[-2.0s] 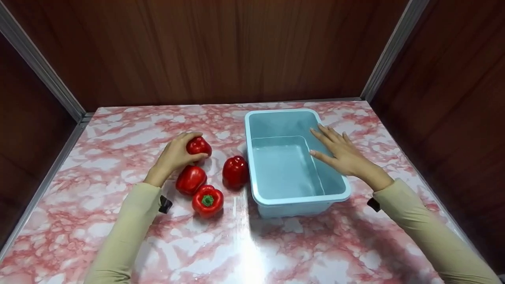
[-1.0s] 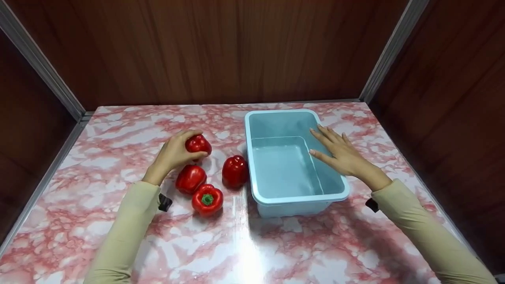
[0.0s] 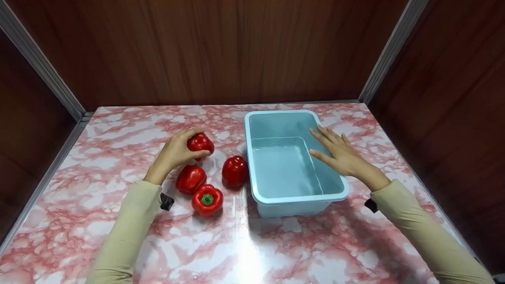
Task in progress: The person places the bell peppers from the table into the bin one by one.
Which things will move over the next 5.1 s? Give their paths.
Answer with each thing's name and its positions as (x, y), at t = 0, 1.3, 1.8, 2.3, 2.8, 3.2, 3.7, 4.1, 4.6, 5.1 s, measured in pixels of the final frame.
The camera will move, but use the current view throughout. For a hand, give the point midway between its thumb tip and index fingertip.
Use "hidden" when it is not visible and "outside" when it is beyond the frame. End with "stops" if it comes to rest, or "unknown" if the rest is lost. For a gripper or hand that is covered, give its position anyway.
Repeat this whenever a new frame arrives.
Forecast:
red bell pepper: (200, 145) (204, 144) (206, 144) (208, 144) (209, 144) (209, 143) (211, 142) stops
left hand: (211, 138) (216, 137) (216, 136) (219, 136) (219, 136) (219, 136) (220, 134) stops

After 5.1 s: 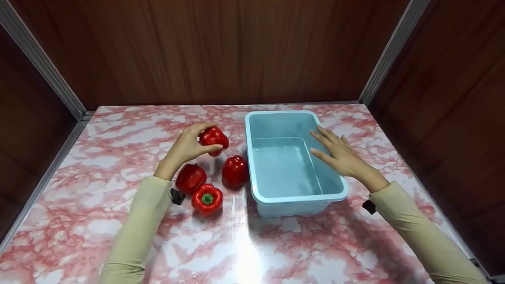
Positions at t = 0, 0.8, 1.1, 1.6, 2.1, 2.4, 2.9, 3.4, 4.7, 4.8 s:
red bell pepper: (214, 140) (216, 139) (216, 139) (217, 138) (218, 137) (220, 136) (221, 134) (223, 133) (226, 128) (226, 128)
left hand: (223, 132) (225, 131) (226, 131) (227, 129) (228, 128) (230, 127) (232, 126) (233, 125) (236, 120) (237, 120)

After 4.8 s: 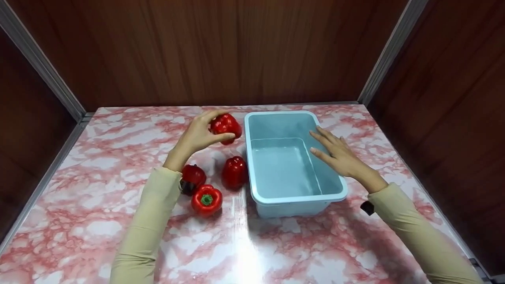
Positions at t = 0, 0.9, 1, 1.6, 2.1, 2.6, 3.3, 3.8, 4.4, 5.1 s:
red bell pepper: (226, 129) (229, 127) (229, 126) (232, 125) (234, 124) (236, 124) (238, 122) (240, 122) (245, 121) (248, 120)
left hand: (236, 121) (239, 119) (240, 119) (242, 117) (244, 116) (247, 116) (249, 115) (251, 115) (256, 114) (259, 114)

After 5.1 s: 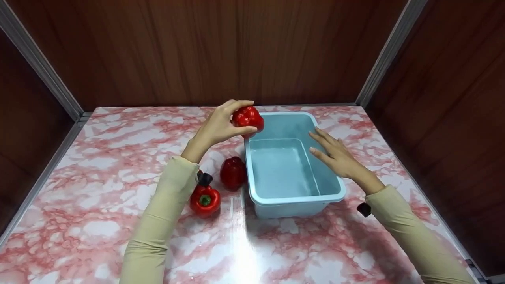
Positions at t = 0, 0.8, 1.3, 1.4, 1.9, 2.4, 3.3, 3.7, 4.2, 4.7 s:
red bell pepper: (248, 121) (254, 123) (256, 125) (257, 125) (260, 127) (262, 131) (285, 147) stops
left hand: (258, 115) (265, 117) (267, 119) (268, 119) (271, 120) (273, 125) (269, 122) (261, 123) (256, 125) (249, 129)

